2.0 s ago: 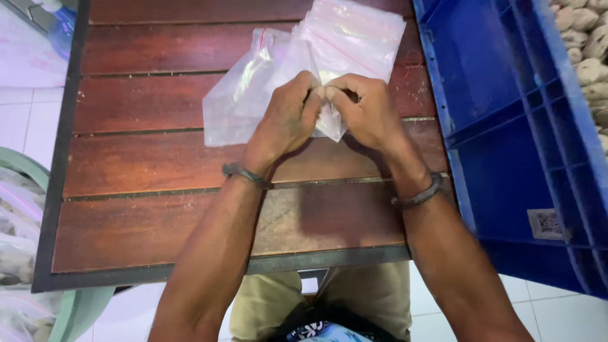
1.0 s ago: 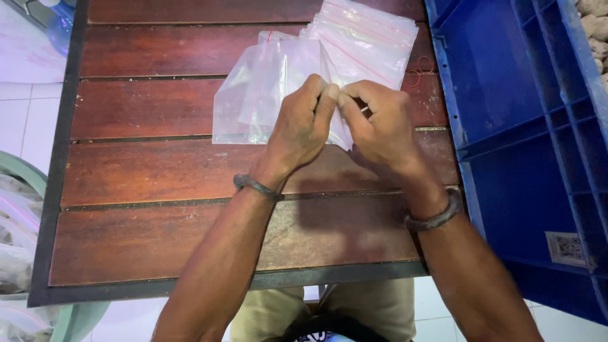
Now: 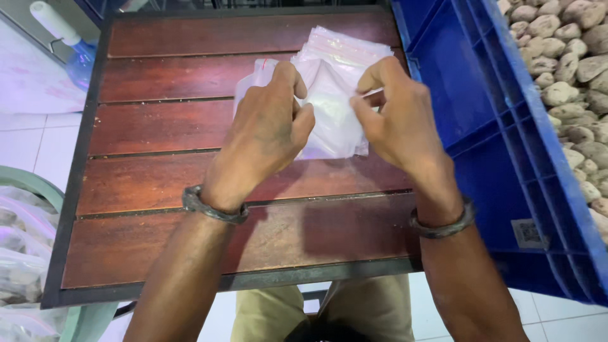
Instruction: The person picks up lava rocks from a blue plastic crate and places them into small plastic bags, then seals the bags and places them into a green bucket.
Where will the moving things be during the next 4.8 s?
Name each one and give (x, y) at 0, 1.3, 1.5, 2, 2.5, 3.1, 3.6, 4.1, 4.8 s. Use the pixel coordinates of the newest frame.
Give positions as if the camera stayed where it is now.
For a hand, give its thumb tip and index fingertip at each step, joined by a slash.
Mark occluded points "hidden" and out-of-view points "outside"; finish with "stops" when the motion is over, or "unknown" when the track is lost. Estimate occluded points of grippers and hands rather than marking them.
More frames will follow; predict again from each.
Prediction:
clear zip bag: (330, 109) (415, 137) (469, 152) (490, 161) (545, 148) (553, 137) (534, 140) (507, 147) (523, 139)
handful of lava rocks: hidden hidden hidden hidden (554, 125) (557, 124) outside (576, 80) (523, 145)
left hand: (301, 109)/(297, 97) (424, 111)/(403, 106) (466, 118)/(445, 112) (496, 130)/(477, 114) (541, 125)/(524, 110) (544, 117)/(519, 109) (548, 106)/(515, 102) (538, 100)/(526, 101) (533, 108)/(538, 97)
right hand: (355, 99)/(365, 93) (484, 91)/(482, 94) (595, 36)/(591, 63) (536, 124)/(538, 89) (517, 122)/(543, 130) (524, 131)/(524, 113) outside (544, 112)/(527, 87) (577, 30)/(550, 47)

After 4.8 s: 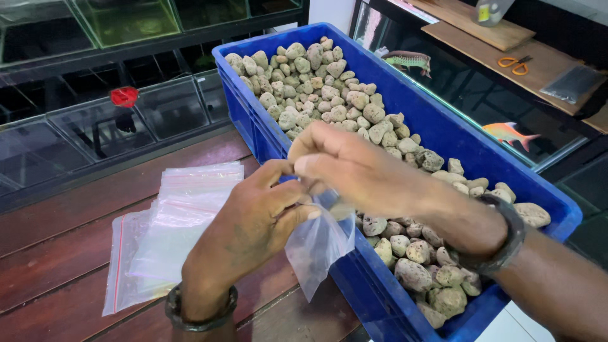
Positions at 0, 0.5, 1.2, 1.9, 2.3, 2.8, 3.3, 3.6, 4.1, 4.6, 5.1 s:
clear zip bag: (319, 237) (319, 231) (319, 236) (322, 238) (317, 248) (318, 247) (311, 247) (314, 245) stops
handful of lava rocks: (321, 242) (314, 257) (313, 263) (316, 267) (313, 272) (315, 271) hidden hidden hidden hidden hidden
handful of lava rocks: hidden hidden (380, 227) (390, 159) (323, 187) (318, 201) (301, 272) hidden hidden hidden hidden
handful of lava rocks: hidden hidden hidden hidden hidden hidden hidden (402, 256) (397, 261) (399, 255) (395, 205)
left hand: (314, 211)/(313, 203) (310, 215)/(298, 215) (305, 219)/(295, 220) (311, 226)/(300, 225) (303, 223)/(299, 221) (306, 230)/(298, 232) (301, 233)/(292, 235) (306, 239)/(298, 237) stops
right hand: (297, 164)/(293, 174) (360, 210)/(352, 174) (368, 244)/(367, 221) (372, 195)/(364, 173) (319, 224)/(302, 196) (328, 221)/(308, 195) (388, 247)/(360, 215) (416, 287)/(377, 247) (383, 282)/(376, 256) (395, 274)/(387, 261) (393, 222)/(377, 207)

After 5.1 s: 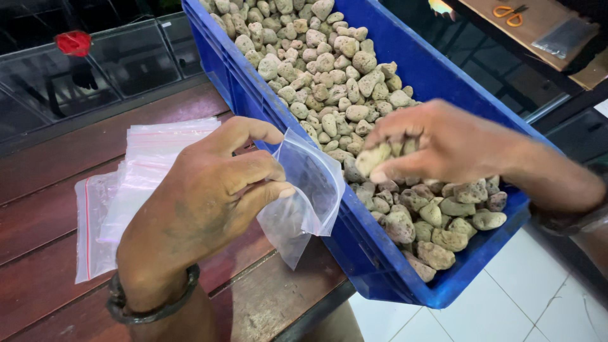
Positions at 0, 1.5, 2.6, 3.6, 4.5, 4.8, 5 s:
clear zip bag: (301, 198) (297, 207) (189, 263) (93, 304) (147, 261) (145, 277) (139, 285)
handful of lava rocks: (385, 155) (288, 219) hidden hidden hidden hidden hidden
left hand: (292, 188)/(278, 191) (292, 185)/(273, 184) (105, 291)/(98, 297) outside (174, 327)/(147, 278) outside/(144, 296) (138, 315)/(122, 290)
right hand: (381, 173)/(365, 158) (296, 151)/(297, 158) (258, 219)/(259, 205) outside/(140, 270) outside/(153, 279) (164, 320)/(154, 261) (151, 277)/(150, 254)

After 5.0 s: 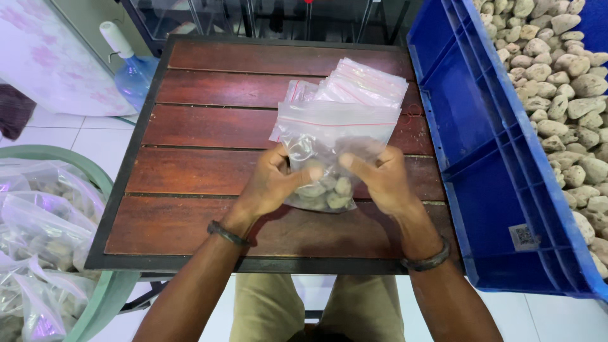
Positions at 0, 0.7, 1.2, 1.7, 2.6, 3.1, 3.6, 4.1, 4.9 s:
clear zip bag: (331, 157) (328, 164) (326, 174) (326, 175) (328, 183) (327, 174) (323, 181) (330, 182) (278, 199)
left hand: (328, 172)/(319, 153) (319, 138)/(316, 134) (335, 147)/(331, 137) (335, 145)/(333, 137) (305, 147)/(308, 140) (280, 128)/(278, 124) (321, 135)/(317, 128) (314, 136)/(310, 132) (268, 195)/(251, 178)
right hand: (338, 158)/(343, 143) (357, 140)/(362, 116) (344, 147)/(337, 137) (343, 149)/(334, 141) (344, 147)/(337, 139) (341, 138)/(334, 134) (338, 139)/(332, 134) (386, 137)/(383, 130) (283, 147)/(299, 154)

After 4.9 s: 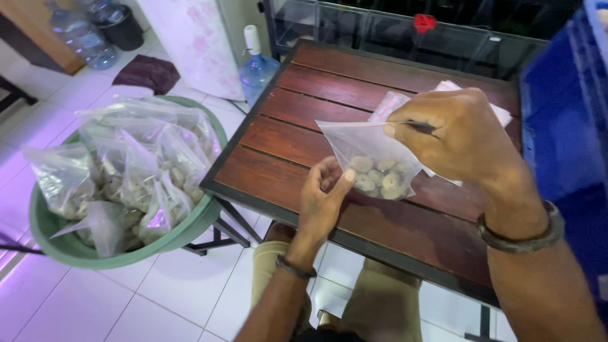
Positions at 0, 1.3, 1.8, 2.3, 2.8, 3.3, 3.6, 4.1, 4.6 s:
clear zip bag: (373, 160) outside (16, 206) (17, 199) (25, 189) hidden hidden hidden hidden
left hand: (350, 174)/(337, 160) (14, 224)/(33, 227) (94, 226)/(44, 214) (89, 227)/(37, 215) (205, 168)/(206, 164) (392, 144)/(387, 134) (414, 136)/(400, 128) (397, 144)/(398, 132) (402, 142)/(407, 133)
right hand: (387, 124)/(396, 135) (0, 175)/(7, 180) (42, 179)/(56, 181) (54, 183)/(70, 186) (187, 148)/(185, 149) (409, 138)/(411, 137) (454, 153)/(476, 144) (447, 159)/(471, 148) (457, 159)/(479, 149)

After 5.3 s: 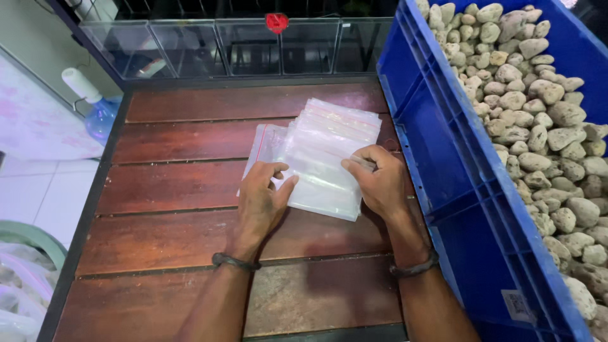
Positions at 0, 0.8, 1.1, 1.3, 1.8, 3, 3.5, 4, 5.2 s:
clear zip bag: (323, 176) (310, 171) (312, 174) (314, 177) (316, 190) (310, 184) (318, 179) (329, 124) (444, 158)
left hand: (294, 178)/(286, 169) (303, 184)/(306, 195) (308, 186)/(308, 199) (314, 191)/(309, 204) (315, 187)/(311, 198) (306, 186)/(299, 188) (283, 170)/(273, 181) (293, 113)/(279, 139) (417, 145)/(390, 148)
right hand: (344, 162)/(353, 161) (314, 194)/(318, 197) (311, 200)/(315, 193) (317, 200)/(314, 197) (320, 203)/(314, 202) (323, 179)/(321, 175) (356, 142)/(355, 148) (349, 73)/(323, 87) (473, 188)/(482, 194)

